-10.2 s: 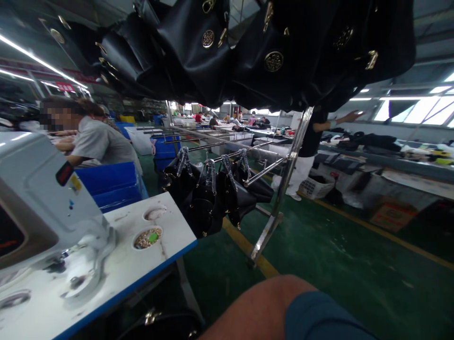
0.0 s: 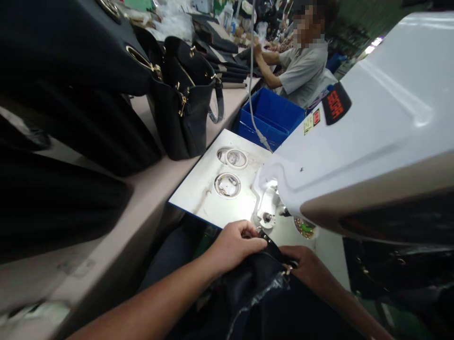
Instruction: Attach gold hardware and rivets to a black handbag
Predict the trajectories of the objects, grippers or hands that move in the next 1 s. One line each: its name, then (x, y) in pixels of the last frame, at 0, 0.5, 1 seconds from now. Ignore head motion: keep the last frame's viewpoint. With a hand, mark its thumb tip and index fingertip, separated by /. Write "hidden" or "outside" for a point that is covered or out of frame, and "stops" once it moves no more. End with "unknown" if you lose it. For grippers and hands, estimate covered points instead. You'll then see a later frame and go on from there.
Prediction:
black handbag with gold hardware: (262, 302) outside hidden

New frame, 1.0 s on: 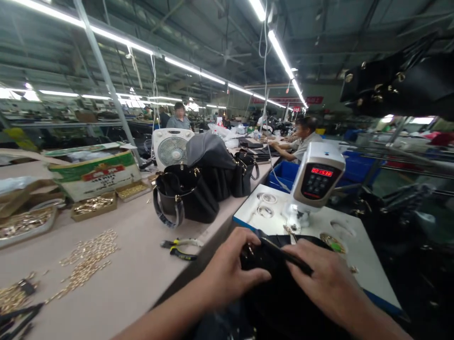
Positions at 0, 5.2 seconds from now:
black handbag with gold hardware: (277, 297) (42, 196)
black handbag with gold emblem: (209, 153) (106, 134)
left hand: (268, 276)/(263, 244) outside
right hand: (293, 260)/(281, 256) (112, 86)/(111, 99)

